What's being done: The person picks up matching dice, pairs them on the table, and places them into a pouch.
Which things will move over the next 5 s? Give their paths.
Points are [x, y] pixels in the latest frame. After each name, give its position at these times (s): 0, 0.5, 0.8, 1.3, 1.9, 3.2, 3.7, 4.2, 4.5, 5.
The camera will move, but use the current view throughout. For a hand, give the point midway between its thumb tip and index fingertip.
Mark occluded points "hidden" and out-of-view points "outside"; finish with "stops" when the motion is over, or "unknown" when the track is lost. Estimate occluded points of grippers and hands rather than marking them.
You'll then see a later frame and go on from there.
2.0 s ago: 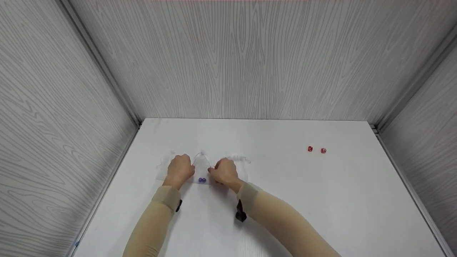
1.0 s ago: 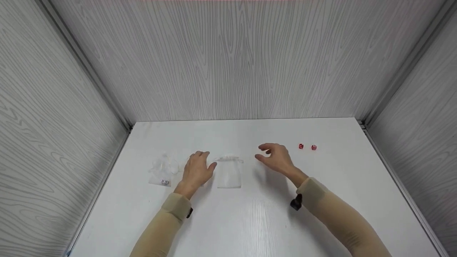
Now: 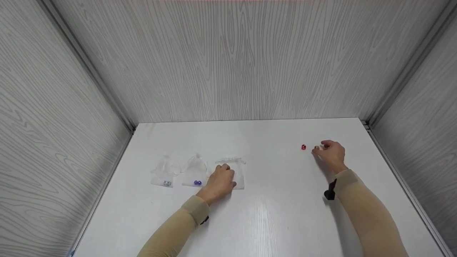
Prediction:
red die: [316, 148] [316, 148] [316, 148] [296, 146] [271, 171] [265, 182] stops
right hand: [315, 143] [313, 144] [312, 144] [291, 141] [267, 167] [260, 181] [275, 157] [299, 141] stops

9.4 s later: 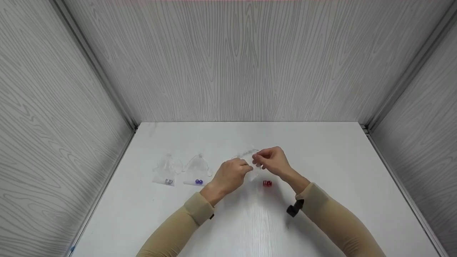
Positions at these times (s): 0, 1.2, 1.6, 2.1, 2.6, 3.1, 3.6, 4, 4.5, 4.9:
sheer white drawstring pouch: [251, 163] [262, 171] [261, 169] [260, 164] [258, 163] [261, 163] [260, 162] [253, 164] [245, 162] [238, 162]
left hand: [247, 165] [247, 157] [245, 157] [246, 155] [254, 152] [249, 153] [251, 152] [242, 152] [233, 152] [228, 152]
right hand: [250, 154] [266, 156] [267, 154] [266, 154] [258, 151] [264, 152] [261, 151] [263, 156] [263, 165] [265, 176]

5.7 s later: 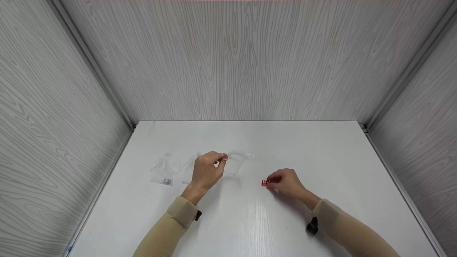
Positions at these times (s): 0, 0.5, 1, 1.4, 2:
red die: [268, 181] [268, 177] [259, 162] [252, 153] [239, 177]
left hand: [224, 153] [225, 153] [227, 153] [230, 153] [233, 155]
right hand: [264, 179] [264, 175] [254, 160] [246, 151] [246, 150]

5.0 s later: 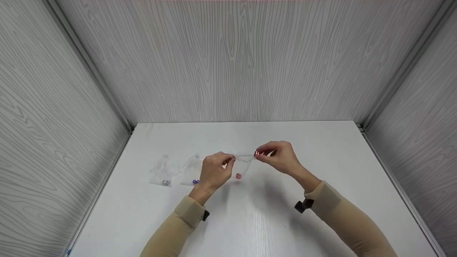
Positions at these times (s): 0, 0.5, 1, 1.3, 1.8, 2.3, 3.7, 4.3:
red die: [256, 153] [245, 169] [242, 173] [240, 176] [257, 171] [255, 174] [240, 181] [235, 180]
red die: [239, 176] [236, 175] [240, 176] [236, 179] [255, 173] [253, 178] [236, 179] [230, 180]
sheer white drawstring pouch: [242, 166] [243, 165] [242, 165] [242, 167] [249, 166] [247, 168] [238, 171] [231, 172]
left hand: [231, 155] [233, 155] [232, 155] [233, 155] [235, 149] [239, 157] [222, 165] [217, 170]
right hand: [253, 152] [246, 151] [249, 154] [247, 155] [252, 156] [254, 155] [243, 166] [238, 169]

